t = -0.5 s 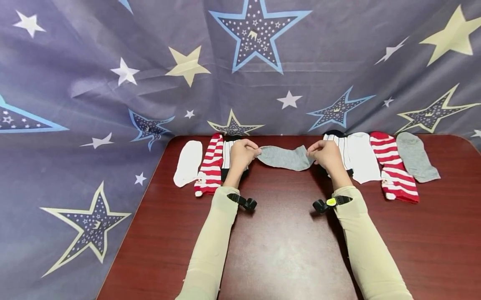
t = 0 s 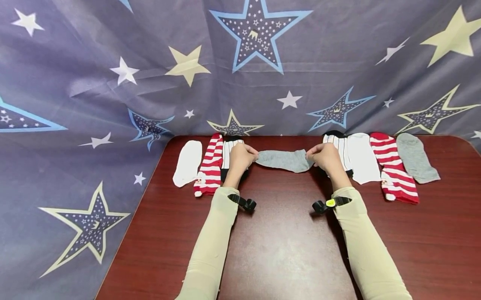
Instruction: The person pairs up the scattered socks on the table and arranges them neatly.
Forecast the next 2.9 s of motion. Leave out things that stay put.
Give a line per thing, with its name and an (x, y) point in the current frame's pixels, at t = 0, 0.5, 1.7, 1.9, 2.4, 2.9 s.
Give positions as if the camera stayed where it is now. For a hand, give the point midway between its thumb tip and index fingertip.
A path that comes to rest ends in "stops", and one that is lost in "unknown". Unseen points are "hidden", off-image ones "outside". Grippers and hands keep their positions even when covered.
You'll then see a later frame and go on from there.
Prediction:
left hand: (251, 156) (250, 154) (251, 156) (249, 155) (250, 147) (257, 136)
right hand: (300, 157) (299, 157) (298, 158) (298, 157) (298, 149) (320, 131)

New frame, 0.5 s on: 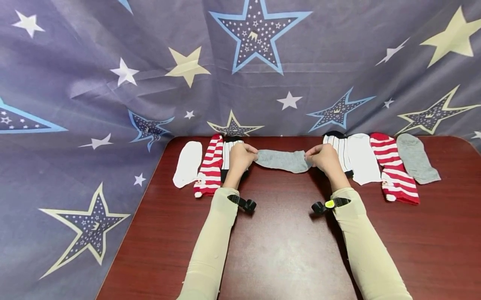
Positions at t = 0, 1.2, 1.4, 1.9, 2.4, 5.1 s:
left hand: (250, 155) (251, 157) (249, 155) (250, 148) (257, 137) (397, 157)
right hand: (300, 158) (298, 159) (298, 158) (298, 150) (320, 132) (419, 147)

